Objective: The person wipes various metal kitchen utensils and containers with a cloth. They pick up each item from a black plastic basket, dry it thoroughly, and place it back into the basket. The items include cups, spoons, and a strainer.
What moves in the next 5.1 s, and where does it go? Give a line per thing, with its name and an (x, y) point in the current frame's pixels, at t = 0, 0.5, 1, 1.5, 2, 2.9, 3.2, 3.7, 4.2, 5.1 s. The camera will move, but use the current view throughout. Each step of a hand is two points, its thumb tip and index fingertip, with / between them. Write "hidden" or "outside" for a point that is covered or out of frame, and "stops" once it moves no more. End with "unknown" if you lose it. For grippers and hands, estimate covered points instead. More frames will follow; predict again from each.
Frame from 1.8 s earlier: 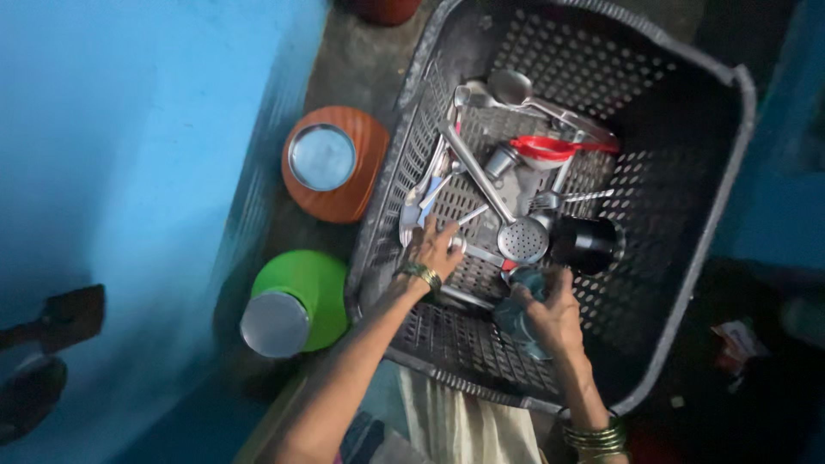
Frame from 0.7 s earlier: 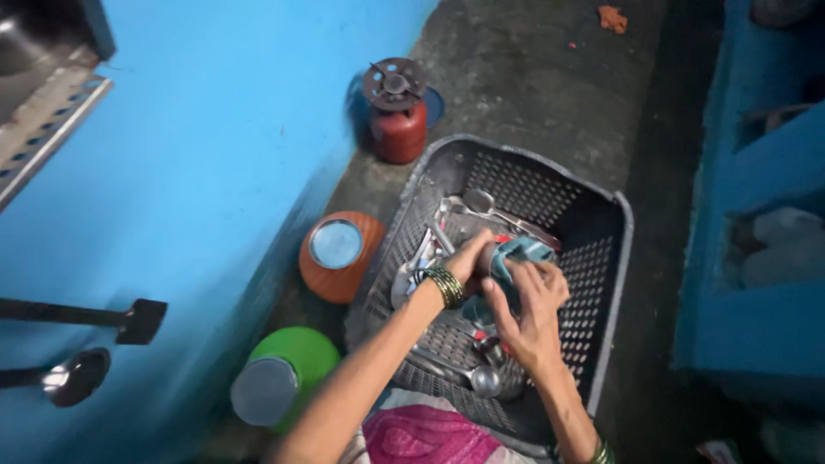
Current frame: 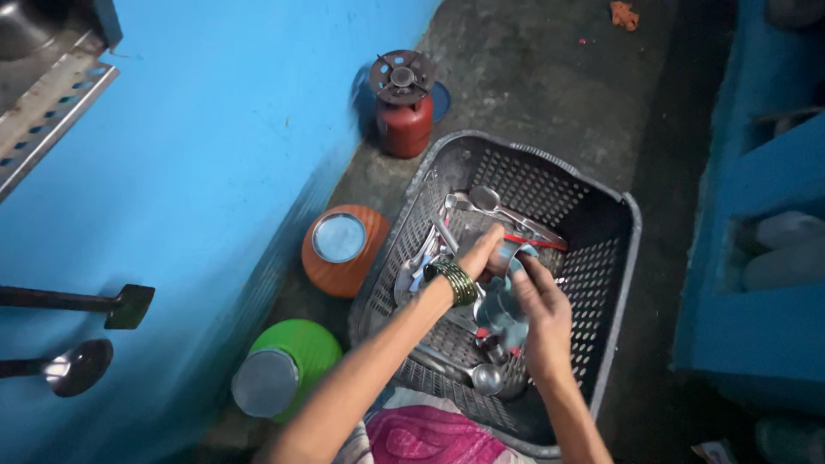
teal striped cloth: (503, 307) (477, 328) (502, 285) (493, 344) (502, 280) (518, 290) (473, 300) (476, 311) (499, 320) (499, 353)
small steel cup: (505, 258) (539, 266) (542, 260) (527, 261) (539, 260) (546, 255) (527, 263) (516, 273) (503, 285) hidden
left hand: (498, 222)/(505, 251) (542, 245)/(535, 260) (544, 237)/(541, 244) (531, 239)/(537, 248) (546, 242)/(546, 251) (545, 237)/(548, 245) (544, 245)/(529, 257) (539, 257)/(533, 267) (511, 263)/(521, 257) (501, 250)/(489, 283)
right hand: (520, 272)/(521, 253) (523, 271)/(521, 271) (551, 260)/(519, 268) (506, 275)/(504, 267) (578, 260)/(525, 249) (592, 254)/(530, 241) (499, 281)/(517, 263) (492, 286)/(501, 273) (526, 271)/(519, 270) (481, 302)/(504, 259)

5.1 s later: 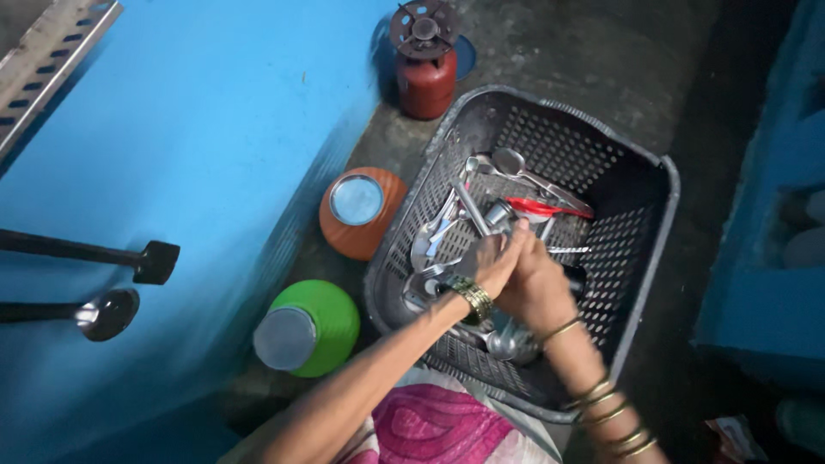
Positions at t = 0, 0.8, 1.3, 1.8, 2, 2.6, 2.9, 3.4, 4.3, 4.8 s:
teal striped cloth: (513, 333) (519, 243) (521, 323) (542, 270) (535, 308) (532, 283) (508, 297) (487, 299) (483, 292) (468, 304)
small steel cup: hidden (525, 246) (528, 244) (537, 228) (551, 250) (519, 243) (524, 247) (511, 260) (474, 254) (460, 226)
left hand: (523, 227)/(507, 261) (539, 243)/(508, 254) (545, 265)/(538, 264) (528, 212)/(518, 205) (540, 214)/(541, 227) (515, 199)/(523, 210) (533, 217)/(537, 230) (508, 239)/(504, 249) (460, 271)/(461, 270) (449, 278)/(447, 265)
right hand: (498, 281)/(524, 237) (496, 285)/(530, 241) (527, 263)/(541, 256) (542, 253)/(563, 234) (574, 244)/(555, 239) (548, 235)/(557, 231) (533, 245)/(561, 231) (513, 260)/(533, 240) (478, 279)/(482, 272) (463, 260)/(464, 255)

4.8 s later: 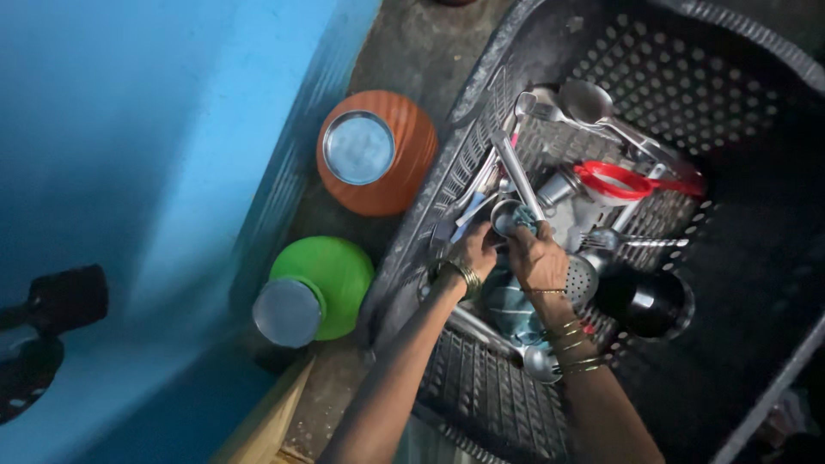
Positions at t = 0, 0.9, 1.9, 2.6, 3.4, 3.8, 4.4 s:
teal striped cloth: (512, 303) (508, 318) (580, 359) (550, 386) (540, 403) (550, 412) (635, 377)
small steel cup: hidden (459, 272) (596, 314) (641, 395) (622, 399) (655, 407) outside
left hand: (488, 248)/(486, 224) (477, 298)/(466, 273) (575, 241)/(585, 262) (649, 286)/(622, 302) (638, 294)/(617, 304) (658, 299)/(629, 305) (670, 314)/(664, 289)
right hand: (510, 240)/(511, 231) (519, 312)/(535, 294) (574, 369)/(587, 348) (607, 403)/(624, 374) (578, 411)/(598, 381) (605, 396)/(620, 369) (739, 319)/(700, 328)

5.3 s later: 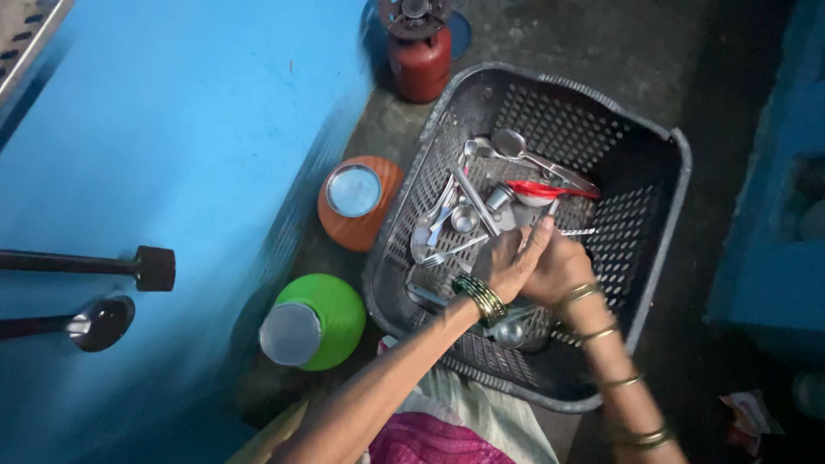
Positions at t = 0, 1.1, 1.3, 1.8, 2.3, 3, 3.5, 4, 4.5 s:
teal striped cloth: (518, 309) (475, 295) (510, 265) (544, 281) (531, 287) (521, 272) (511, 305) (503, 288) (510, 293)
small steel cup: hidden (520, 258) (519, 261) (543, 244) (533, 254) (546, 227) (540, 247) (548, 263) (537, 263)
left hand: (549, 225)/(537, 251) (539, 269)/(530, 275) (533, 273)/(526, 274) (517, 227)/(517, 230) (513, 222)/(523, 227) (539, 199)/(546, 206) (547, 225)/(547, 230) (558, 243)/(552, 250) (542, 239)/(540, 253)
right hand: (522, 261)/(529, 241) (535, 271)/(547, 268) (540, 273)/(552, 274) (543, 266)/(558, 251) (572, 241)/(586, 242) (533, 238)/(533, 232) (538, 254)/(533, 258) (539, 263)/(542, 256) (508, 292)/(536, 254)

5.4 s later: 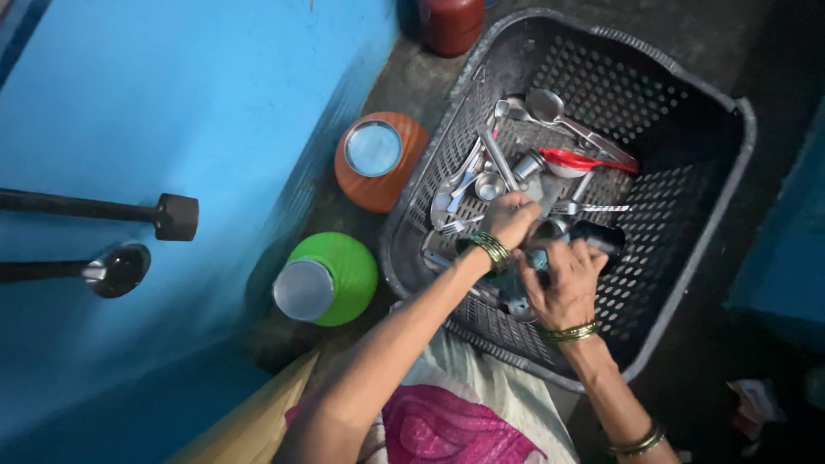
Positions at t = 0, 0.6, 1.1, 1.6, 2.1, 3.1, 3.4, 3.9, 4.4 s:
teal striped cloth: (522, 281) (514, 299) (518, 313) (516, 305) (521, 274) (532, 275) (535, 269) (554, 277) (560, 279)
small steel cup: (547, 233) (508, 263) (510, 241) stops
small steel cup: (527, 165) (527, 165) (527, 165) (527, 165) (535, 169) (571, 190) (568, 186) (567, 201) (565, 205)
left hand: (538, 206)/(534, 215) (503, 246)/(505, 252) (497, 254)/(497, 249) (520, 231)/(523, 225) (521, 210)/(518, 171) (562, 224)/(561, 193) (560, 225)/(556, 191) (556, 238)/(552, 203) (562, 227)/(543, 208)
right hand: (517, 258)/(543, 254) (522, 272)/(533, 267) (523, 246)/(533, 243) (534, 226)/(546, 221) (538, 196)/(536, 188) (579, 220)/(575, 221) (577, 216)/(571, 218) (603, 222)/(602, 225) (631, 243)/(621, 248)

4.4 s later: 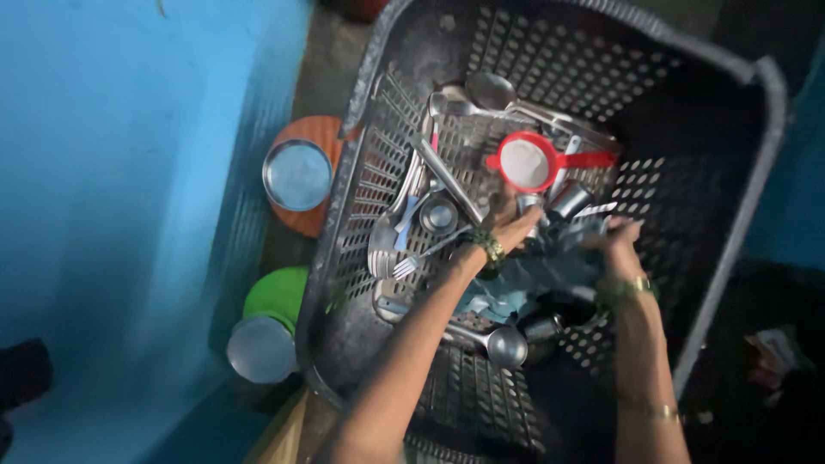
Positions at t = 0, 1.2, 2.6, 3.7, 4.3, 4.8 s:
teal striped cloth: (541, 273) (538, 432) (645, 348) (571, 427) (598, 416) (581, 416)
small steel cup: (530, 209) hidden (653, 352) outside outside outside
left hand: (534, 215)/(510, 190) (686, 282)/(634, 271) (629, 258)/(613, 231) (612, 399)/(627, 274) (629, 311)/(637, 289) (682, 312)/(669, 304)
right hand: (617, 222)/(606, 226) (597, 350)/(653, 303) (631, 304)/(663, 275) (604, 442)/(626, 398) (607, 376)/(615, 353) (613, 395)/(636, 350)

